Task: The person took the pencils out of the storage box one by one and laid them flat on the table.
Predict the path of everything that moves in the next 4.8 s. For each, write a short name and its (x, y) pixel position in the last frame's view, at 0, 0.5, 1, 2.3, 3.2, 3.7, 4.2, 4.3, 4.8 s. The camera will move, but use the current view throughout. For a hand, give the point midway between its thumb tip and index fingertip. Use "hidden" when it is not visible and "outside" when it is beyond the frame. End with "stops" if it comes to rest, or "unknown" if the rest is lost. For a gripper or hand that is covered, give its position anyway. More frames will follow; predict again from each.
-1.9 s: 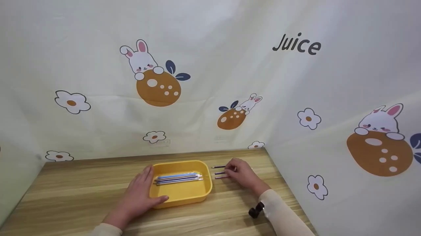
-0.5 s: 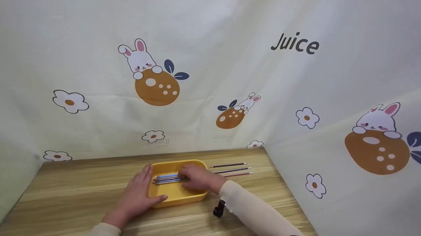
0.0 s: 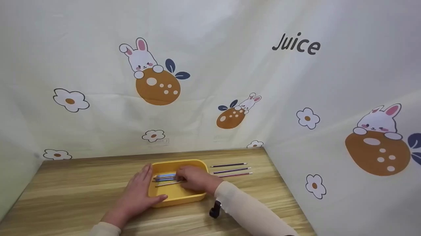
tan striped pencil: (178, 183) (178, 184) (178, 185) (179, 183) (183, 177) (193, 176) (205, 175) (208, 174) (217, 174)
right hand: (177, 184) (176, 185) (176, 185) (179, 184) (190, 179) (201, 177) (208, 177) (210, 176) (219, 175)

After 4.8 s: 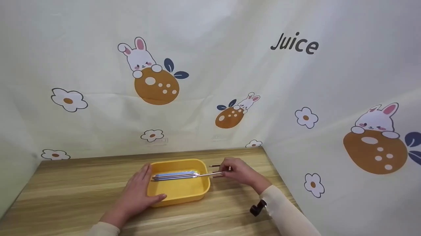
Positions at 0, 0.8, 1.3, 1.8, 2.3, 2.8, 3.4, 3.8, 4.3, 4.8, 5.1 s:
tan striped pencil: (216, 173) (229, 172) (234, 172) (234, 176) (234, 178) stops
right hand: (218, 175) (228, 174) (232, 174) (233, 178) (232, 180) (232, 180) (232, 181) (230, 180) (219, 173) (199, 171) (184, 176)

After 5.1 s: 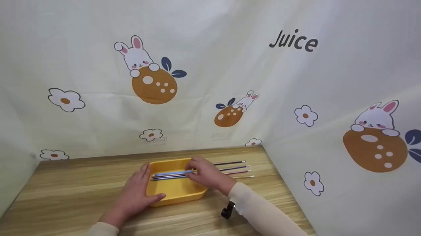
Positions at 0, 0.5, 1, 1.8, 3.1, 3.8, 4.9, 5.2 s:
light blue striped pencil: (175, 178) (175, 178) (175, 178) (176, 180) (177, 180) (182, 180) (201, 178) (210, 177)
right hand: (184, 175) (175, 179) (174, 181) (175, 181) (176, 182) (182, 182) (203, 180) (211, 179)

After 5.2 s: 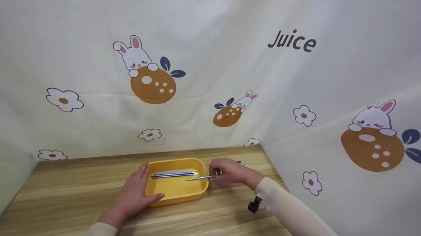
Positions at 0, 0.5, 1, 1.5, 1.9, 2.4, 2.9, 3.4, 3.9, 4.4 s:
light blue striped pencil: (209, 177) (220, 176) (230, 176) (235, 177) (236, 179) (236, 181) stops
right hand: (210, 179) (222, 177) (231, 177) (236, 178) (237, 180) (235, 182) (234, 184) (234, 185) (230, 182) (202, 173)

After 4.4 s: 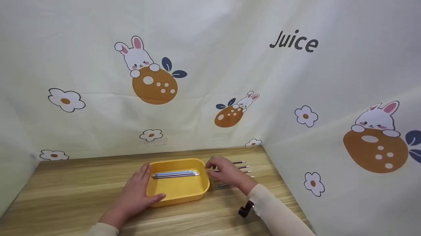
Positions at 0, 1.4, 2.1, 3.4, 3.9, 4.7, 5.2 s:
dark purple striped pencil: (176, 176) (176, 176) (177, 180) (178, 181) (185, 182) (201, 181) (213, 181)
right hand: (204, 173) (175, 179) (175, 180) (178, 184) (185, 184) (202, 183) (212, 184)

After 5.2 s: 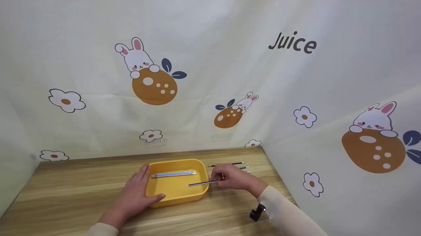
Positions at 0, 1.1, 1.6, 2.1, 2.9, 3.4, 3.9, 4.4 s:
dark purple striped pencil: (212, 182) (232, 184) (236, 185) (238, 188) stops
right hand: (212, 185) (231, 185) (235, 187) (237, 190) (236, 191) (234, 190) (214, 177) (184, 175)

